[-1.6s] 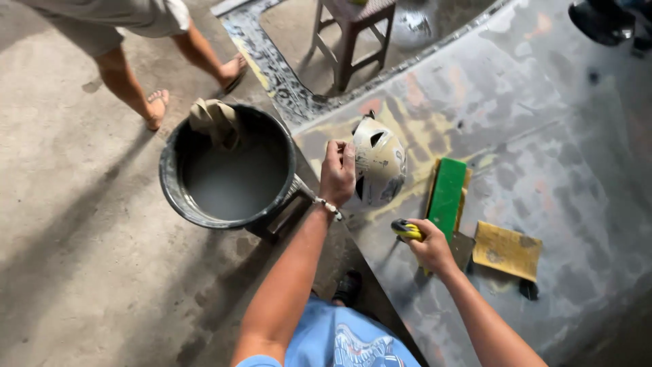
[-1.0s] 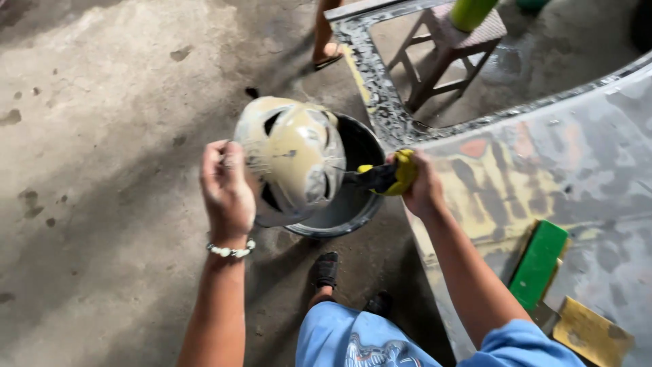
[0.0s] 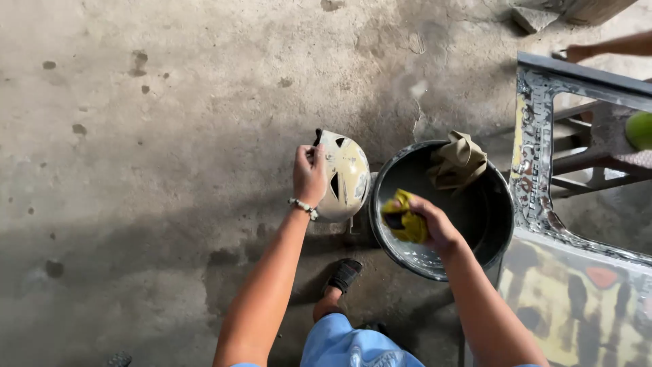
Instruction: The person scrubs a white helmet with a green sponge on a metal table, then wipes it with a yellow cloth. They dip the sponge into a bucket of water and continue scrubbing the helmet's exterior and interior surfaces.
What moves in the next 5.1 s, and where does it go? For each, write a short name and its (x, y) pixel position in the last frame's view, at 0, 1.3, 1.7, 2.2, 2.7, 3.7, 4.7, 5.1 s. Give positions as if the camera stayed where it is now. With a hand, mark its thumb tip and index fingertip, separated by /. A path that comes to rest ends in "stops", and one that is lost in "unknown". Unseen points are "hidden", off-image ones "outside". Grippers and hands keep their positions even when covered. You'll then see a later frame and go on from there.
white and beige helmet: (340, 176) (351, 150) (344, 167) (345, 157) (342, 170) (339, 182) (316, 136) (316, 125)
yellow and black cloth: (405, 217) (308, 149) (317, 160) (318, 156) (319, 171) (413, 240) (360, 122) (374, 131)
left hand: (321, 148)/(318, 154) (301, 143)/(318, 134) (310, 153)/(328, 143) (334, 172)/(333, 165) (319, 174)/(320, 164) (329, 166)/(326, 159) (278, 138)/(282, 136) (274, 149)/(274, 147)
right hand: (413, 202)/(396, 202) (308, 175)/(301, 158) (309, 173)/(307, 148) (313, 164)/(310, 154) (316, 185)/(313, 167) (421, 224)/(410, 223) (363, 131)/(368, 115) (367, 133)/(374, 120)

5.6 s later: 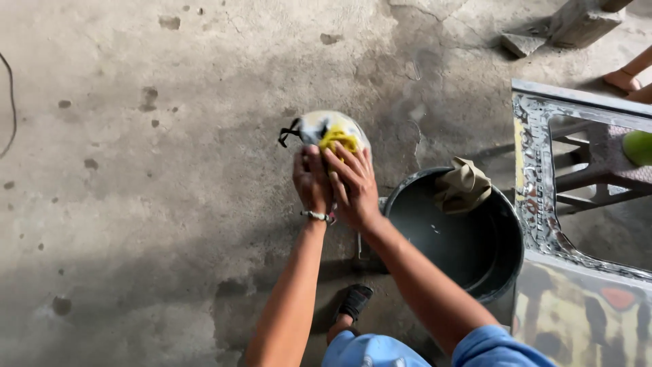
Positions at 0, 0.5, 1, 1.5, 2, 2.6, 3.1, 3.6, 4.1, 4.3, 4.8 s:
white and beige helmet: (332, 138) (349, 204) (334, 164) (507, 252) (565, 346) (568, 351) (573, 352) (566, 332) (576, 324) (567, 318) (557, 316)
yellow and black cloth: (339, 142) (350, 151) (376, 211) (517, 303) (533, 359) (533, 359) (533, 359) (533, 359) hidden hidden hidden
left hand: (308, 150)/(313, 147) (333, 192)/(331, 184) (260, 170)/(282, 161) (463, 206)/(476, 214) (555, 305)/(556, 312) (570, 314)/(563, 323) (585, 325)/(572, 317) (578, 300)/(563, 296) (599, 314)/(574, 280) (589, 307)/(565, 276) (586, 312)/(563, 280)
right hand: (334, 175)/(330, 152) (349, 166)/(346, 150) (389, 187)/(376, 189) (516, 301)/(522, 295) outside outside outside outside outside outside (572, 335)/(628, 336)

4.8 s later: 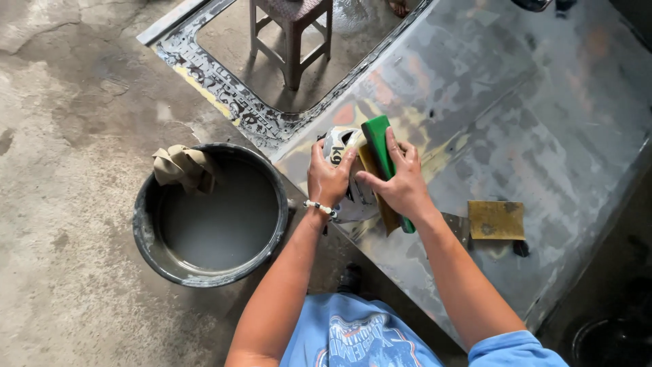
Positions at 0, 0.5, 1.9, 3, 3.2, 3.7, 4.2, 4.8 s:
white and beige helmet: (348, 168) (355, 173) (364, 152) (360, 158) (360, 158) (361, 159) (372, 150) (372, 148)
green sanding block with sandpaper: (388, 173) (377, 185) (410, 157) (413, 185) (414, 184) (421, 188) (423, 200) (420, 192)
left hand: (354, 148)/(329, 138) (358, 151)/(337, 137) (391, 154)/(366, 137) (382, 161)/(360, 144) (377, 159)/(362, 143) (383, 166)/(374, 150) (381, 140)/(365, 136) (372, 133)/(358, 130)
right hand: (364, 171)/(391, 129) (372, 172)/(383, 139) (396, 155)/(416, 129) (393, 166)/(408, 137) (379, 163)/(409, 131) (398, 154)/(420, 134) (398, 183)/(411, 153) (393, 164)/(409, 136)

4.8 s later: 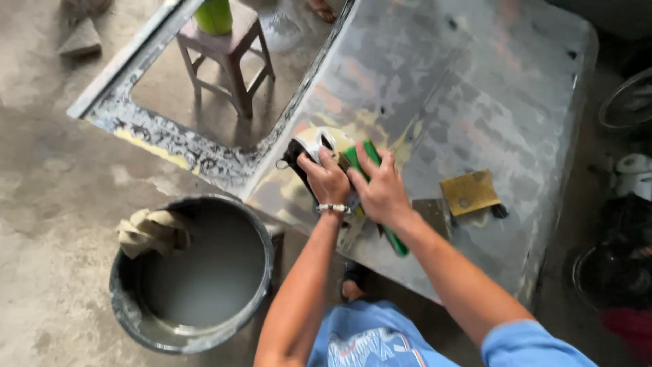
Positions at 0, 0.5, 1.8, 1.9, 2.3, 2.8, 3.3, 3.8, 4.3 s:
white and beige helmet: (326, 158) (324, 155) (330, 152) (325, 147) (326, 142) (325, 144) (325, 149) (326, 147) (341, 144)
green sanding block with sandpaper: (377, 197) (378, 187) (385, 164) (383, 182) (376, 151) (380, 160) (380, 177) (380, 184) (382, 156)
left hand: (322, 144)/(309, 144) (320, 144)/(310, 142) (324, 143)/(313, 141) (324, 139)/(314, 138) (327, 146)/(313, 141) (325, 139)/(318, 137) (323, 138)/(315, 135) (326, 139)/(317, 138) (348, 134)/(332, 135)
right hand: (350, 169)/(357, 138) (358, 171)/(360, 138) (356, 140)/(364, 114) (352, 151)/(360, 123) (349, 128)/(359, 101) (349, 154)/(353, 123) (341, 161)/(345, 130) (356, 140)/(365, 111) (360, 136)/(364, 115)

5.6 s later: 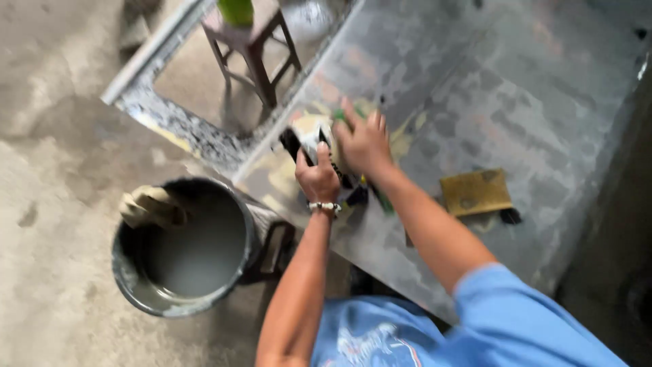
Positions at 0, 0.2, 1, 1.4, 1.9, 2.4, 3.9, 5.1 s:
white and beige helmet: (318, 146) (313, 151) (312, 147) (313, 149) (313, 146) (315, 153) (316, 155) (337, 200)
green sanding block with sandpaper: (365, 158) (367, 193) (355, 184) (364, 168) (365, 168) (371, 185) (361, 186) (418, 200)
left hand: (317, 146)/(311, 141) (313, 141)/(309, 139) (314, 142)/(315, 140) (296, 139)/(304, 142) (308, 136)/(313, 134) (309, 139)/(313, 138) (302, 141)/(304, 143) (294, 203)/(307, 192)
right hand: (333, 144)/(339, 114) (335, 156)/(341, 130) (326, 140)/(334, 111) (321, 161)/(323, 130) (327, 168)/(326, 137) (330, 170)/(329, 140) (329, 171)/(338, 139) (384, 195)/(393, 172)

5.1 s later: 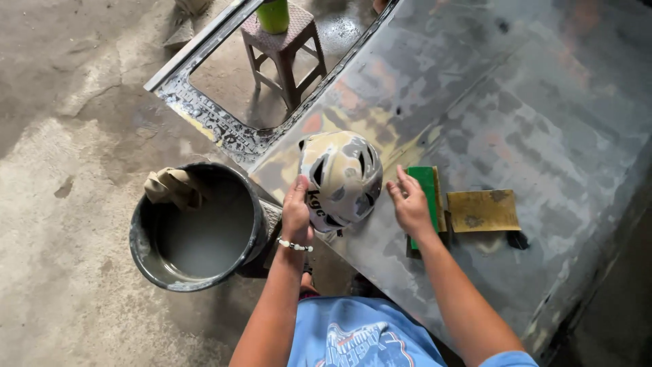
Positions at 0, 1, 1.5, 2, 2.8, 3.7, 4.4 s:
white and beige helmet: (341, 180) (338, 192) (329, 180) (321, 178) (306, 167) stops
green sanding block with sandpaper: (425, 206) (425, 206) (425, 206) (425, 206) (420, 202) (351, 187) (345, 193)
left hand: (301, 177)/(314, 170) (317, 193)/(328, 184) (295, 193)/(310, 182) (307, 182)/(311, 177) (301, 161)/(307, 168) (303, 172)/(305, 185) (302, 177)/(300, 188)
right hand: (387, 184)/(400, 166) (348, 187)/(353, 166) (349, 159)/(363, 144) (334, 166)/(346, 148) (393, 194)/(432, 171) (339, 173)/(356, 145) (330, 176)/(348, 148)

